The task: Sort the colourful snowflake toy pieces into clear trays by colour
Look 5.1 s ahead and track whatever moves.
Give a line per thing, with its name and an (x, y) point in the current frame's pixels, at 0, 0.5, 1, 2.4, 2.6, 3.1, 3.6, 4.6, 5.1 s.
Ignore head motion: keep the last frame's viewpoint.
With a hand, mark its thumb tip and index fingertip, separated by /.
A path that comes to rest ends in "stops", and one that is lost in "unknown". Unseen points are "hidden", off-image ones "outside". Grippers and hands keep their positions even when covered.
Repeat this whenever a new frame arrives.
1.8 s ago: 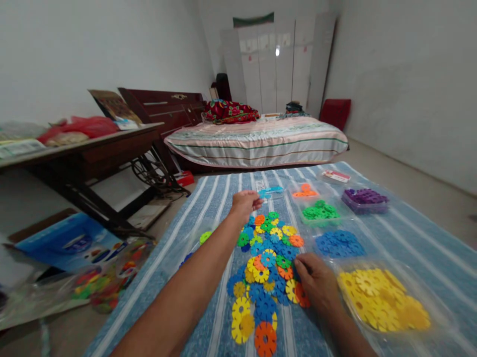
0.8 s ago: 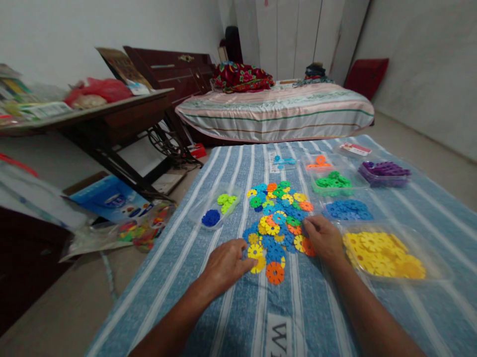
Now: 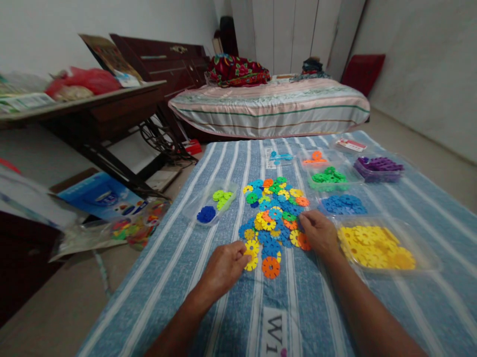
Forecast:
yellow snowflake piece: (251, 262) (284, 234) hidden hidden hidden hidden hidden hidden hidden
orange snowflake piece: (271, 267) (271, 267) hidden hidden (305, 154) hidden hidden hidden hidden
orange snowflake piece: (303, 242) (303, 242) (303, 242) (303, 242) (303, 242) (303, 242) (303, 242) (284, 229) (308, 154)
left hand: (250, 257)/(244, 264) (284, 235)/(280, 240) (318, 232)/(321, 238) (291, 187)/(285, 189) (307, 149)/(304, 150) (293, 198)/(293, 202) (300, 241)/(296, 241) (285, 225)/(282, 225) (311, 148)/(306, 149)

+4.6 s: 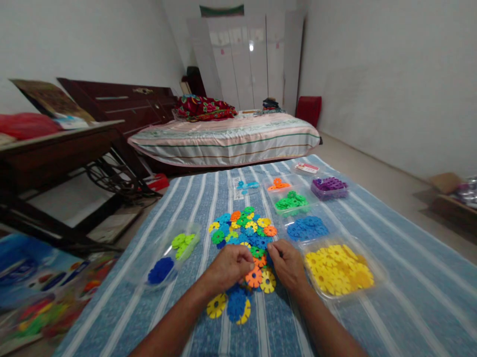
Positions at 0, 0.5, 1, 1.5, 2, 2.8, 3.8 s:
orange snowflake piece: (253, 277) (270, 187) hidden hidden hidden hidden hidden
left hand: (255, 269)/(252, 271) (272, 180)/(268, 182) (237, 249)/(236, 253) (236, 302)/(232, 306) (241, 314)/(235, 309) (236, 302)/(229, 307) (232, 304)/(226, 311)

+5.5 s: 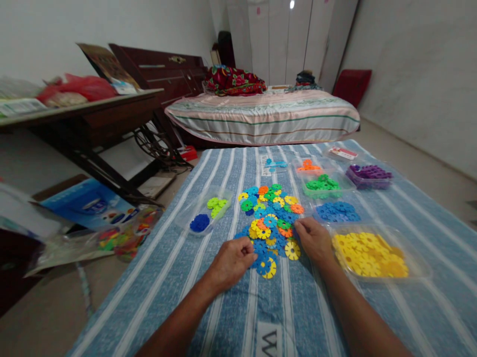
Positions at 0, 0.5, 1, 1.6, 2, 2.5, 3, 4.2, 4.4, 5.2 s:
left hand: (255, 257)/(250, 262) (249, 251)/(242, 256) (244, 247)/(238, 252) (243, 248)/(238, 253) (243, 248)/(238, 253) (242, 249)/(237, 253) (240, 250)/(237, 254) (245, 246)/(243, 253) (246, 243)/(244, 249) (274, 242)/(274, 246)

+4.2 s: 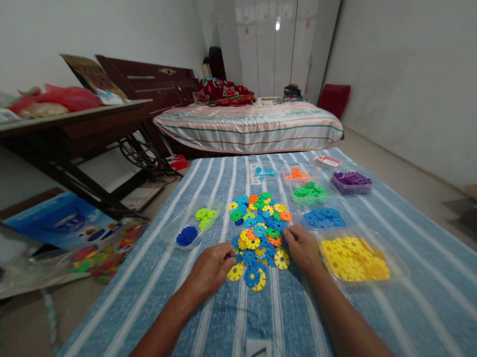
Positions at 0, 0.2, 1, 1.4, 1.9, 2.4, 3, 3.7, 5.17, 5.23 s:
blue snowflake piece: (252, 277) (252, 277) (252, 277) (252, 277) (253, 285) (302, 211) hidden hidden hidden hidden
left hand: (234, 259)/(233, 267) (236, 256)/(234, 263) (264, 253)/(264, 257) (252, 285)/(253, 276) (252, 282)/(248, 284) (300, 211)/(298, 207) (228, 254)/(229, 258) (222, 257)/(228, 252) (236, 261)/(233, 261) (236, 261)/(234, 261)

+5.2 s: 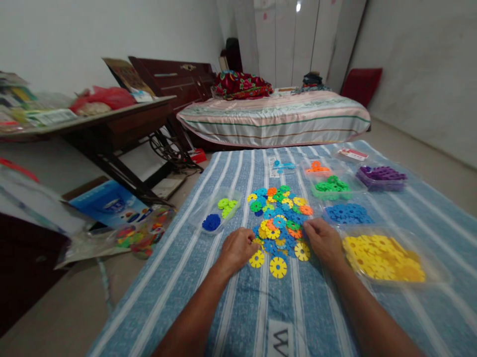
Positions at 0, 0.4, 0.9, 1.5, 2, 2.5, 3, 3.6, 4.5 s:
left hand: (256, 247)/(254, 246) (259, 234)/(254, 238) (333, 228)/(335, 228) (253, 253)/(251, 252) (256, 257)/(252, 257) (328, 238)/(329, 235) (283, 258)/(276, 259) (285, 257)/(278, 255) (280, 255)/(279, 256)

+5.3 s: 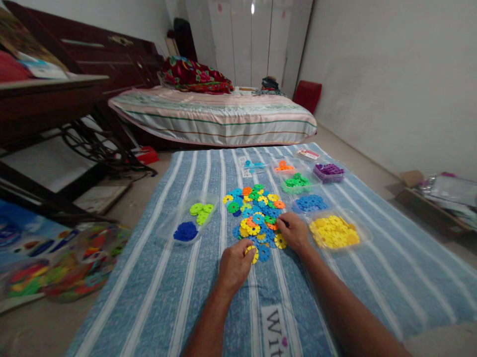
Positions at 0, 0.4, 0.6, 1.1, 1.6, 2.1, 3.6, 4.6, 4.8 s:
yellow snowflake piece: (253, 254) (251, 252) (250, 250) (250, 247) (249, 245) (299, 225) hidden hidden hidden
yellow snowflake piece: (280, 241) (280, 241) (280, 241) (280, 241) (280, 241) (280, 241) (333, 219) hidden hidden
left hand: (252, 250)/(255, 248) (250, 249)/(253, 243) (249, 251)/(252, 241) (250, 250)/(251, 239) (252, 246)/(252, 237) (251, 244)/(250, 238) stops
right hand: (279, 221)/(276, 225) (278, 223)/(276, 228) (277, 224)/(276, 230) (279, 223)/(276, 227) (255, 244)/(252, 241) (307, 226)/(306, 227) (325, 224)/(324, 222) (283, 238)/(277, 234) (285, 238)/(278, 237)

